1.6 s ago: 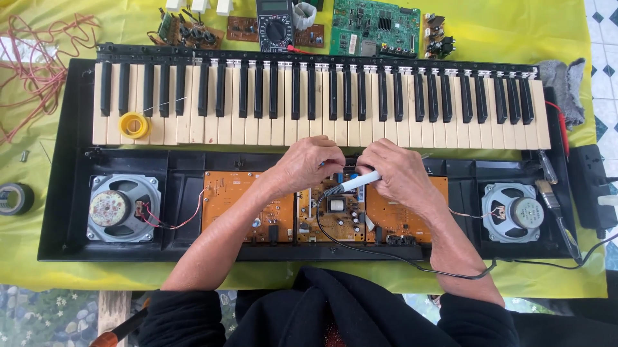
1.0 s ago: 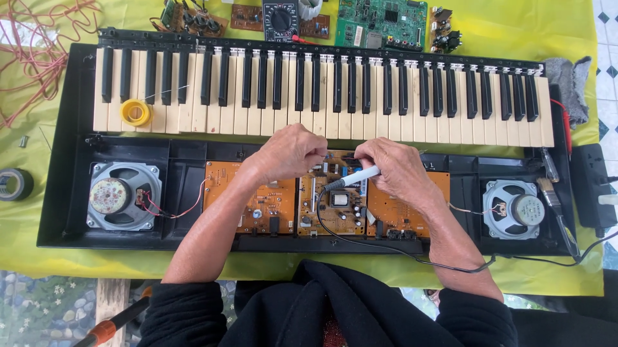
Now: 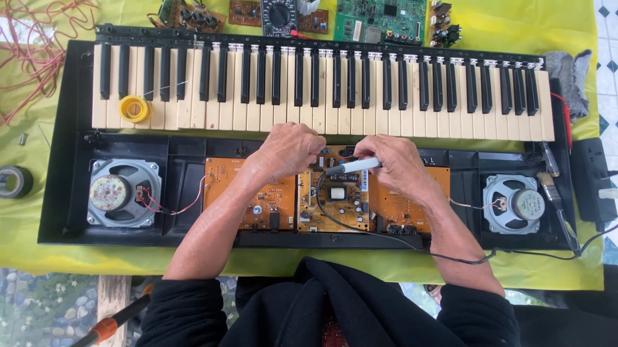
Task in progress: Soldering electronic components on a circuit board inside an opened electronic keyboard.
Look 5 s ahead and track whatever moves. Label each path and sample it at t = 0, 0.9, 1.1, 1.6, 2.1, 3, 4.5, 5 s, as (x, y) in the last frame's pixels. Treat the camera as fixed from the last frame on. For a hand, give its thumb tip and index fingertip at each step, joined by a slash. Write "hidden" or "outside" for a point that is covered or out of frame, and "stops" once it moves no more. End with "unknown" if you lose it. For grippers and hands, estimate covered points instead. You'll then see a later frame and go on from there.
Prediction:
white and grey soldering iron: (359, 166) (364, 168) (363, 170) (390, 178) (434, 175) (417, 180) (415, 172) (462, 160)
circuit board with green underside: (333, 192) (335, 195) (336, 194) (342, 192) (350, 192) (355, 207) (367, 200) (362, 184)
left hand: (312, 157)/(307, 159) (348, 149)/(346, 152) (349, 149)/(350, 153) (352, 143)/(352, 155) (350, 161)/(347, 169) (349, 169)/(350, 174) (385, 221)/(336, 138) (360, 173)/(359, 124)
right hand: (363, 159)/(361, 159) (359, 151)/(354, 149) (356, 147)/(353, 148) (361, 164)/(361, 169) (392, 160)/(385, 162) (376, 190)/(363, 168) (373, 186)/(371, 163) (416, 150)/(406, 131)

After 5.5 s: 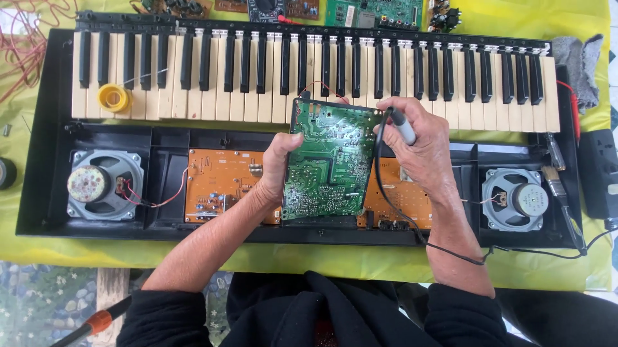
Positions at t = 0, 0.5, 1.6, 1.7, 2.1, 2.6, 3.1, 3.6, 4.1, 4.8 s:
white and grey soldering iron: (404, 128) (388, 130) (373, 138) (374, 139) (364, 145) (364, 141) (362, 137) (375, 132) stops
circuit board with green underside: (330, 161) (325, 173) (323, 182) stops
thin red wire: (318, 83) (318, 83) (303, 122) (305, 121) (310, 116) (302, 116) (300, 118) (292, 121) (300, 121) (318, 134)
left hand: (291, 141)/(311, 137) (296, 140)/(308, 130) (298, 132)/(306, 121) (303, 127)/(308, 121) (304, 122)/(303, 125) (300, 124)/(301, 128) (299, 125)/(297, 129) (302, 125)/(299, 133) (300, 125)/(296, 133) (314, 130)/(315, 132)
right hand: (373, 127)/(378, 107) (364, 138)/(366, 128) (360, 150)/(372, 162) (360, 149)/(372, 161) (362, 145)/(355, 141) (358, 148)/(353, 137) (356, 144)/(355, 139) (357, 140)/(354, 138) (355, 141)/(349, 137) (351, 134)/(348, 130)

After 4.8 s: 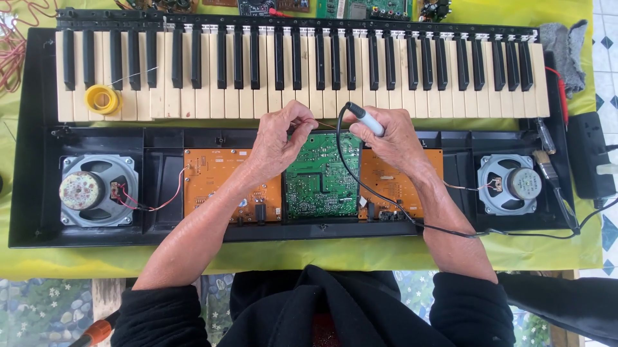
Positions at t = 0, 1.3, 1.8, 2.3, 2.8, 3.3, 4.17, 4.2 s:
white and grey soldering iron: (370, 121) (359, 110) (367, 119) (378, 114) (390, 114) (394, 117) stops
thin red wire: (325, 124) (325, 121) (328, 120) (343, 130) (340, 130) (336, 130) hidden hidden
left hand: (311, 123)/(313, 126) (308, 131)/(314, 113) (316, 127)/(319, 120) (333, 119)/(334, 127) (347, 132)/(347, 138) (329, 128)/(334, 131) (356, 135)/(359, 145) (355, 134)/(359, 145)
right hand: (349, 125)/(346, 122) (340, 122)/(345, 126) (349, 132)/(343, 128) (354, 141)/(352, 125) (362, 147)/(366, 141) (365, 153)/(366, 145) (361, 153)/(361, 139) (361, 153)/(361, 139)

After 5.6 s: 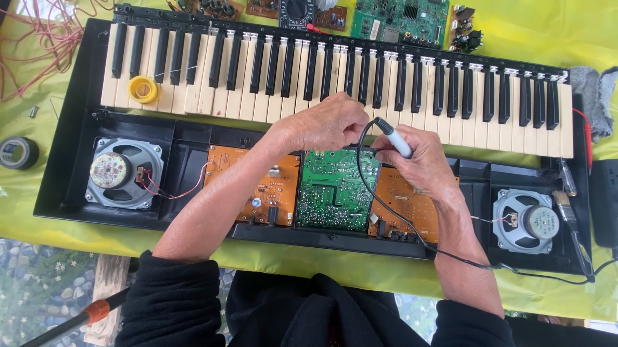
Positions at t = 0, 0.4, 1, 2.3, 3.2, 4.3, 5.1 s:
white and grey soldering iron: (397, 142) (388, 142) (378, 144) (478, 138) (416, 148) (381, 169) (389, 165)
thin red wire: hidden hidden (358, 121) (354, 130) (343, 128) stops
left hand: (355, 136)/(352, 141) (351, 139)/(356, 137) (345, 127)/(357, 118) (342, 117)/(340, 125) (302, 155)/(305, 146) (305, 160)/(295, 163) (305, 163)/(298, 166)
right hand: (372, 154)/(373, 148) (373, 150)/(374, 146) (374, 151)/(374, 146) (505, 128)/(429, 128) (378, 142)/(381, 131) (347, 162)/(350, 151) (352, 156)/(354, 147)

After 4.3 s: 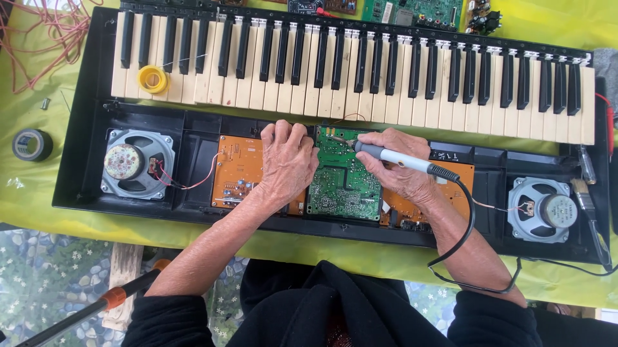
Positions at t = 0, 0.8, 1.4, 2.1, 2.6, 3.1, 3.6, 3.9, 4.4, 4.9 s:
white and grey soldering iron: (393, 157) (400, 153) (413, 151) (410, 152) (408, 149) (418, 152) (412, 148) stops
left hand: (314, 149)/(304, 152) (314, 152)/(307, 155) (359, 220)/(346, 184) (356, 245)/(344, 193) stops
right hand: (358, 151)/(361, 139) (363, 144)/(365, 135) (373, 142)/(374, 135) (373, 144)/(374, 140) (370, 143)/(372, 140) (381, 142)/(381, 141) (377, 138)/(378, 139) stops

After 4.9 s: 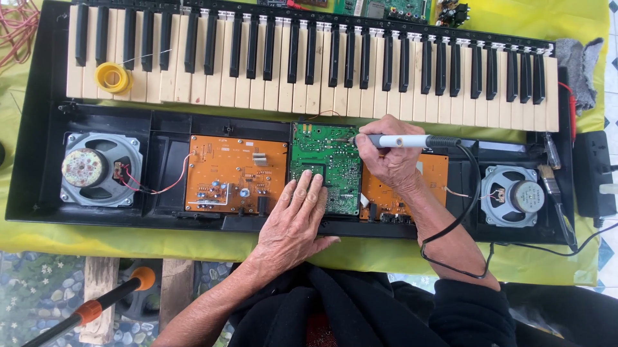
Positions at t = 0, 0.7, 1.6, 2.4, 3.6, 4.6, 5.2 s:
white and grey soldering iron: (392, 141) (397, 140) (401, 138) (406, 133) (402, 135) (422, 156) (423, 162)
left hand: (338, 238)/(325, 189) (344, 212)/(322, 194) (334, 139)/(333, 138) (334, 143)/(332, 139) (330, 152)/(334, 138) stops
right hand: (357, 132)/(359, 135) (360, 129)/(365, 133) (365, 129)/(369, 134) (372, 124)/(375, 133) (367, 128)/(371, 134) (380, 149)/(378, 141) (378, 150)/(377, 149)

